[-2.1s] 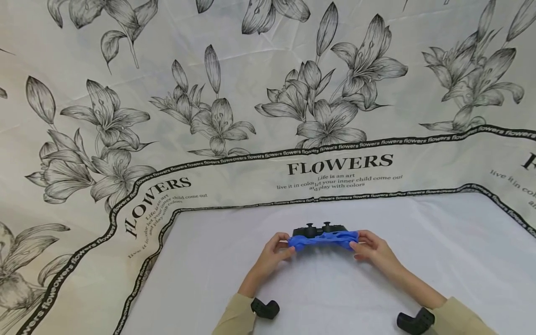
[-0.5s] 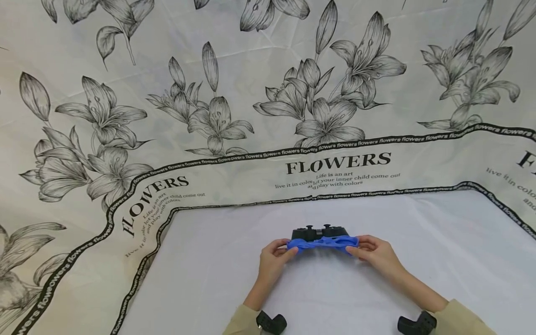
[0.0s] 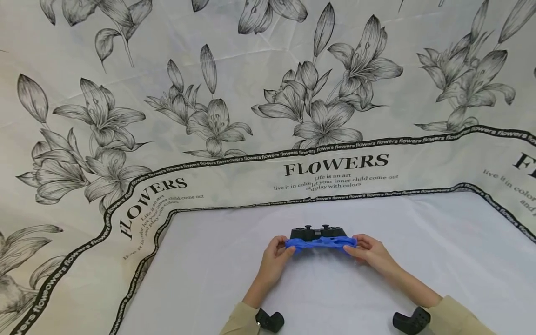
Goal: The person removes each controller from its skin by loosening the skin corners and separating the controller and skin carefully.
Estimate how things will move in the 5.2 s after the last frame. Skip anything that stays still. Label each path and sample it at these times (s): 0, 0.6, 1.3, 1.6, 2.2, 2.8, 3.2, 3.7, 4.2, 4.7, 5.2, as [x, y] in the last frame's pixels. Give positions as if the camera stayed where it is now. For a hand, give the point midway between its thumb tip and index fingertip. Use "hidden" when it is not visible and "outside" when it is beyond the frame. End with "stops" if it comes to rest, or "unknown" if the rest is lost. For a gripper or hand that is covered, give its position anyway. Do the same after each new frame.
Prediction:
blue silicone controller skin: [321, 244] [321, 243] [323, 249] [321, 249] [316, 251] [317, 253] [317, 255] [316, 257] stops
left hand: [300, 243] [303, 244] [302, 250] [301, 249] [298, 251] [298, 253] [298, 254] [298, 256] stops
right hand: [353, 243] [353, 241] [356, 249] [354, 248] [350, 251] [350, 253] [351, 256] stops

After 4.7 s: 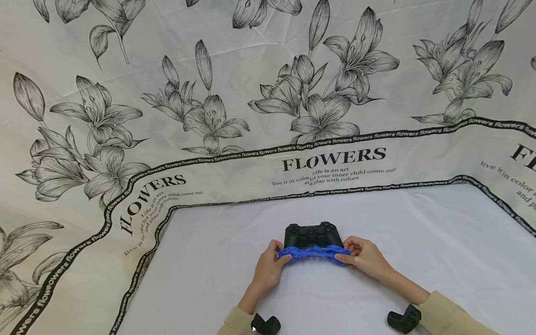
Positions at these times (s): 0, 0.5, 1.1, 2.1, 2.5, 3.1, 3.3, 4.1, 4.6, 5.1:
blue silicone controller skin: [314, 252] [314, 254] [314, 256] [313, 262] [314, 260] [318, 254] [318, 254] [322, 253] [322, 257] [321, 261]
left hand: [295, 251] [294, 252] [293, 254] [293, 259] [296, 256] [305, 245] [306, 245] [313, 246] stops
right hand: [347, 253] [347, 253] [347, 255] [345, 258] [347, 256] [347, 250] [347, 250] [346, 242] [343, 243] [343, 249]

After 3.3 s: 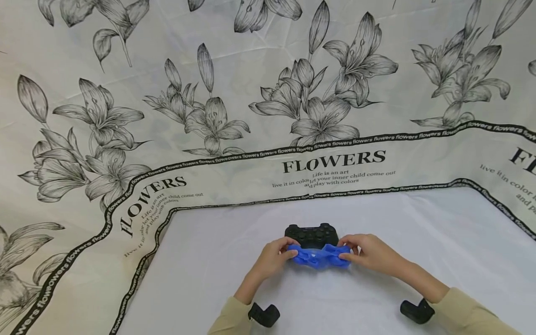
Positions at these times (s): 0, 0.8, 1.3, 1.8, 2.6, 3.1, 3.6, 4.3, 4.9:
left hand: [306, 247] [313, 248] [311, 253] [311, 251] [313, 255] [317, 262] [312, 255] [308, 255] [308, 268]

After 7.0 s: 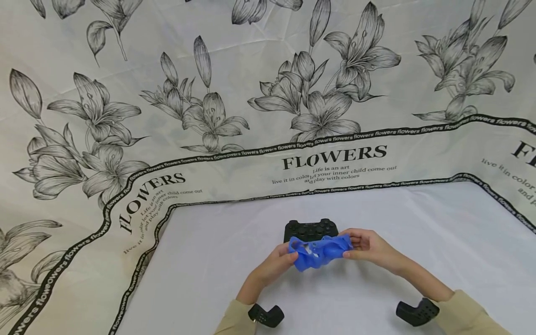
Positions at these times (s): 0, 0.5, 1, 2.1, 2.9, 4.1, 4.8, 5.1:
left hand: [312, 250] [310, 251] [309, 257] [316, 250] [306, 241] stops
right hand: [347, 246] [350, 245] [350, 253] [349, 241] [350, 241] [351, 247] [357, 263] [352, 257]

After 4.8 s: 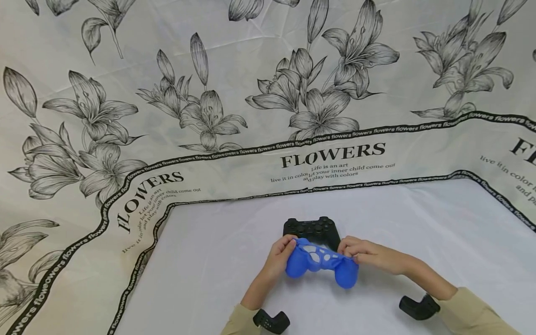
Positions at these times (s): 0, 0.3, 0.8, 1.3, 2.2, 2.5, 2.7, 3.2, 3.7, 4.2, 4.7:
left hand: [305, 239] [307, 239] [309, 240] [307, 239] [309, 238] [306, 238] [306, 237] [310, 236] [314, 231] stops
right hand: [356, 261] [350, 255] [352, 258] [353, 261] [354, 266] [347, 249] [347, 247] [346, 254] [353, 249] [352, 246] [354, 260]

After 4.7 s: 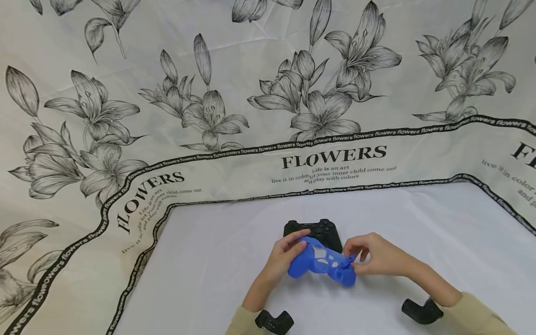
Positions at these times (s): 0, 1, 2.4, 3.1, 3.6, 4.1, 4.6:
blue silicone controller skin: [323, 261] [326, 253] [324, 252] [333, 254] [326, 257] [335, 252] [352, 239]
left hand: [316, 236] [310, 231] [306, 228] [312, 241] [308, 246] [313, 247] [328, 236]
right hand: [355, 263] [347, 241] unknown

